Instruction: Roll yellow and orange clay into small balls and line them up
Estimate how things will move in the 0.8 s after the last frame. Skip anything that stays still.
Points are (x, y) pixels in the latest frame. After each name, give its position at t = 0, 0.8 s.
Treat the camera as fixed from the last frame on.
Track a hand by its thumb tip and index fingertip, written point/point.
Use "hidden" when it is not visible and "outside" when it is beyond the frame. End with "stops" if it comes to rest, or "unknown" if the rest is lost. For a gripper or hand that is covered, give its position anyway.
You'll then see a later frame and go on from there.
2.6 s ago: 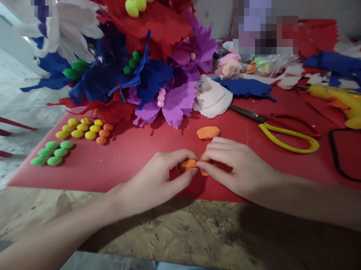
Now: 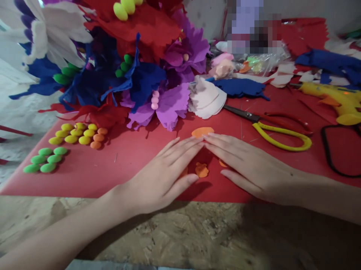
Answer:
left hand: (199, 176)/(204, 146) (200, 182)/(197, 146)
right hand: (221, 168)/(203, 145) (223, 150)/(203, 131)

